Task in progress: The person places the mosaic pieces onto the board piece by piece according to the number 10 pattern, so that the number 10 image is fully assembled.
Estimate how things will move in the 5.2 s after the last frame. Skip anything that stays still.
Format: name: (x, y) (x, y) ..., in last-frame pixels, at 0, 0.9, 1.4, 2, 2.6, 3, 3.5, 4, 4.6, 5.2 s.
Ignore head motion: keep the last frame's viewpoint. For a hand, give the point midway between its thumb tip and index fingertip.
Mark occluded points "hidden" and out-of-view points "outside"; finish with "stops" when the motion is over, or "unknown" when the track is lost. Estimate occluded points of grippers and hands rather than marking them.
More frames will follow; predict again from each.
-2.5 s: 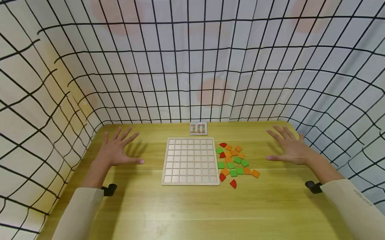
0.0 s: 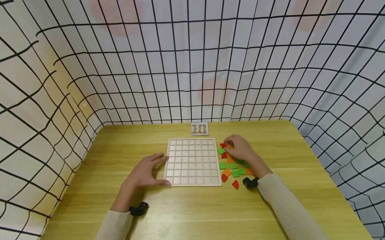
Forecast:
red quarter-circle tile: (223, 145) (224, 144) (214, 144) (206, 146) stops
right hand: (227, 145) (226, 145) (216, 146) (207, 146) (206, 147) (212, 145) (232, 144) (243, 148) stops

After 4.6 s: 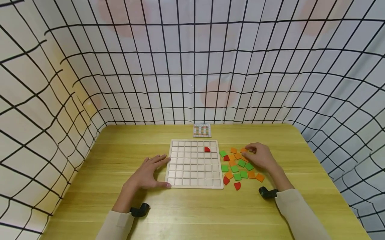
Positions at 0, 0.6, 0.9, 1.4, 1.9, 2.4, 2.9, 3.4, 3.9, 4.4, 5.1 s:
orange square tile: (244, 151) (244, 151) (243, 149) (234, 148) (218, 149) (207, 148) (203, 148) stops
right hand: (246, 151) (246, 151) (244, 150) (235, 149) (220, 150) (209, 149) (204, 149) (203, 149) (204, 148) (218, 149) (229, 158)

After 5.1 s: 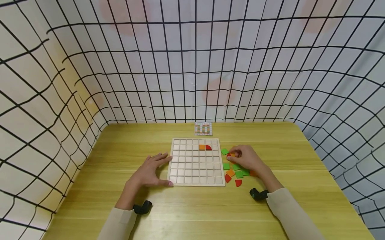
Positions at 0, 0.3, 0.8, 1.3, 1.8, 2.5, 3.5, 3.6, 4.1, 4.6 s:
red quarter-circle tile: (229, 155) (230, 157) (228, 154) (224, 150) (212, 146) (197, 145) stops
right hand: (230, 156) (231, 157) (230, 156) (225, 151) (215, 148) (200, 146) (199, 147) (200, 146) (216, 148) (239, 151)

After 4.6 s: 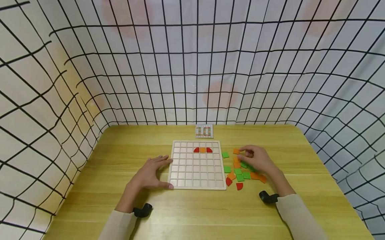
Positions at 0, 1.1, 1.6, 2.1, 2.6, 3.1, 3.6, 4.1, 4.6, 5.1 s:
green square tile: hidden (252, 166) (257, 167) (256, 164) (244, 156) (229, 154) (216, 153) (210, 155) stops
right hand: (240, 154) (256, 166) (260, 167) (259, 166) (248, 157) (232, 154) (219, 154) (213, 155) (213, 155) (220, 154)

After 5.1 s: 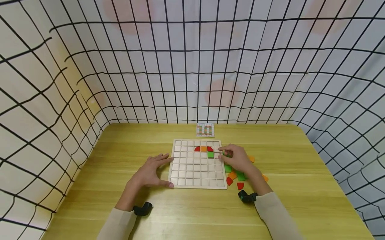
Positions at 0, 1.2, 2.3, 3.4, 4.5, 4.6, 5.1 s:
green square tile: hidden (246, 164) (245, 161) (209, 153) (197, 154) stops
right hand: (221, 154) (250, 164) (247, 162) (211, 154) (199, 154) (199, 154) (203, 154)

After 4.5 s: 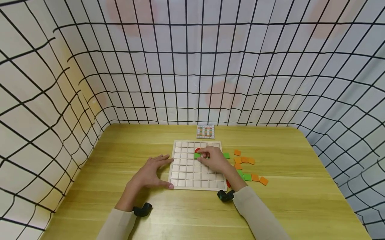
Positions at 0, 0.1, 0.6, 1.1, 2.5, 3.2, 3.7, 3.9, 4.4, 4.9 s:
orange square tile: (251, 161) (251, 161) (251, 161) (251, 161) (251, 161) (251, 160) (240, 158) (233, 157) (217, 160) (212, 163)
right hand: (199, 156) (199, 156) (204, 156) (219, 155) (254, 162) (253, 161) (241, 159) (235, 158) (220, 161) (214, 163)

